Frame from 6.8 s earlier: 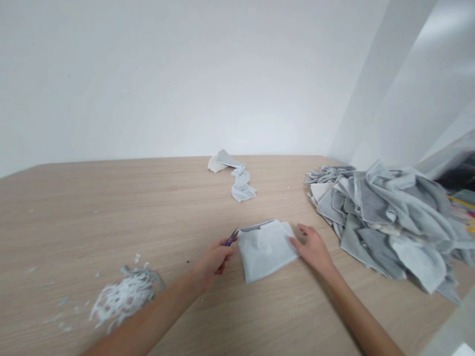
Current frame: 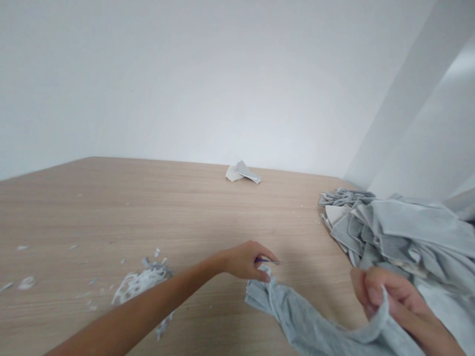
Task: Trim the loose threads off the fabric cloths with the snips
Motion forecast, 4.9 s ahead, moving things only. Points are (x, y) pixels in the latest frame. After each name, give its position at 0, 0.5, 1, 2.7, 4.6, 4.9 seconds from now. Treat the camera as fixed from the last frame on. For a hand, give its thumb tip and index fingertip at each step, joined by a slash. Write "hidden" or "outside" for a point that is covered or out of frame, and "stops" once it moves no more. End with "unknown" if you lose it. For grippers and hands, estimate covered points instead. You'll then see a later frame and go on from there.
purple-handled thread snips: (265, 260) (273, 271) (245, 194) (221, 259) hidden (235, 294)
gray cloth with white hem: (327, 331) (350, 338) (327, 235) (272, 253) (283, 304) (284, 302)
left hand: (270, 286)/(278, 267) (269, 277)/(270, 280) (260, 198)/(247, 209) (224, 265)/(230, 263) unknown
right hand: (386, 296)/(376, 309) (409, 297)/(407, 311) (438, 251)/(446, 257) (321, 267)/(330, 255) (368, 303)/(365, 290) (352, 291)/(348, 288)

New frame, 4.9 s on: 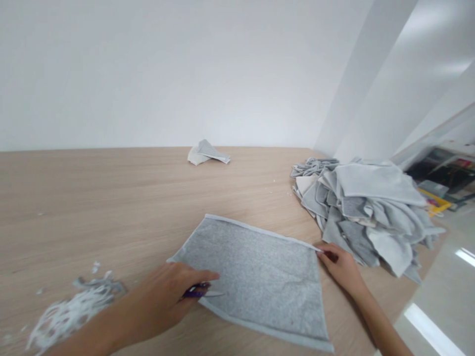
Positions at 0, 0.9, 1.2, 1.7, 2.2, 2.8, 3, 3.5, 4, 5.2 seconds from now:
purple-handled thread snips: (202, 291) (287, 228) (296, 235) stops
gray cloth with white hem: (260, 277) (263, 265) (268, 262) (269, 260) (274, 263) (277, 271) (280, 273) stops
left hand: (197, 293)/(216, 280) (297, 229)/(300, 226) (298, 240)/(306, 228) (298, 236)/(308, 226) (302, 237)/(308, 228) (305, 236)/(307, 235) (304, 237)/(305, 236) (303, 238)/(303, 236) (302, 237)/(304, 235) (303, 237)/(307, 236)
right hand: (318, 254)/(315, 251) (309, 232)/(307, 235) (308, 236)/(308, 238) (309, 234)/(308, 237) (311, 235)/(310, 236) (309, 238)/(308, 240) (306, 240)/(309, 241) (305, 241)/(309, 244) stops

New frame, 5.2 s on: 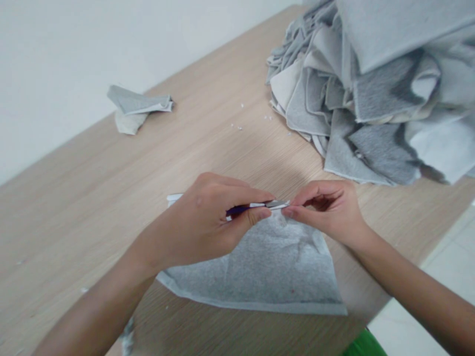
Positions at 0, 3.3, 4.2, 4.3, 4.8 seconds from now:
purple-handled thread snips: (257, 207) outside (301, 335) (304, 330) (297, 347)
gray cloth with white hem: (254, 262) (205, 299) (214, 314) (217, 312) (220, 318)
left hand: (272, 213)/(283, 204) outside outside outside/(316, 353) outside
right hand: (281, 215)/(293, 212) (349, 316)/(333, 294) (344, 341)/outside (346, 341)/outside (338, 349)/outside

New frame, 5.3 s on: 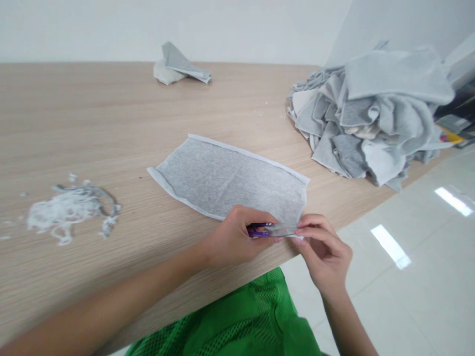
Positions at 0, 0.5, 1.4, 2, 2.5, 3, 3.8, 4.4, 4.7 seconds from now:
purple-handled thread snips: (267, 230) (270, 233) (262, 218) (265, 241) (271, 244) (273, 247) (258, 240) (227, 228) (100, 190)
gray cloth with white hem: (233, 183) (240, 185) (251, 185) (253, 190) (255, 193) (256, 195) (253, 193) (246, 194) (254, 193)
left hand: (279, 240)/(281, 239) (285, 243)/(281, 245) (275, 230)/(286, 217) (272, 254)/(287, 231) (273, 257)/(289, 236) (274, 258)/(286, 241) (272, 249)/(277, 244) (237, 233)/(241, 222) (126, 191)/(146, 183)
right hand: (294, 238)/(295, 235) (292, 241)/(294, 239) (294, 239)/(293, 238) (286, 249)/(292, 245) (285, 252)/(293, 249) (286, 253)/(290, 250) (280, 248)/(282, 245) (277, 245)/(276, 244) (316, 228)/(313, 222)

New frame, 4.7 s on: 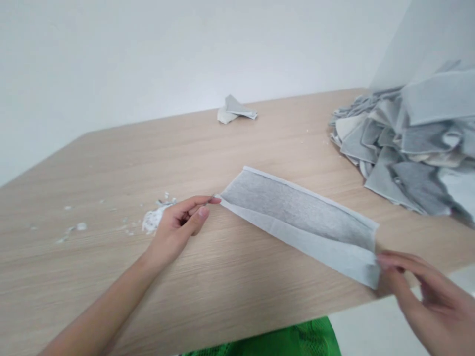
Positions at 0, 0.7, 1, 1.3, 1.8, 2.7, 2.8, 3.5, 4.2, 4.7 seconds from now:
purple-handled thread snips: (194, 209) (173, 222) (175, 242) (172, 244) (181, 244) (180, 247) (180, 247) (178, 243) (201, 250) (189, 246)
gray cloth with white hem: (301, 220) (265, 203) (276, 204) (255, 203) (249, 207) (237, 206) (235, 206) (227, 202) (230, 207) (233, 210)
left hand: (209, 211)/(218, 204) (180, 224)/(189, 213) (177, 247)/(187, 229) (168, 248)/(185, 234) (180, 249)/(191, 232) (180, 251)/(189, 234) (181, 251)/(189, 234) (184, 245)/(192, 230) (204, 250)/(208, 254) (202, 242)/(198, 254)
right hand: (381, 271)/(376, 263) (257, 218)/(252, 207) (222, 205)/(221, 201) (222, 222)/(213, 226) (223, 234)/(207, 236) (215, 237)/(205, 244) (215, 235)/(204, 241) (209, 241)/(191, 237) (210, 242)/(198, 233) (204, 251)/(196, 242)

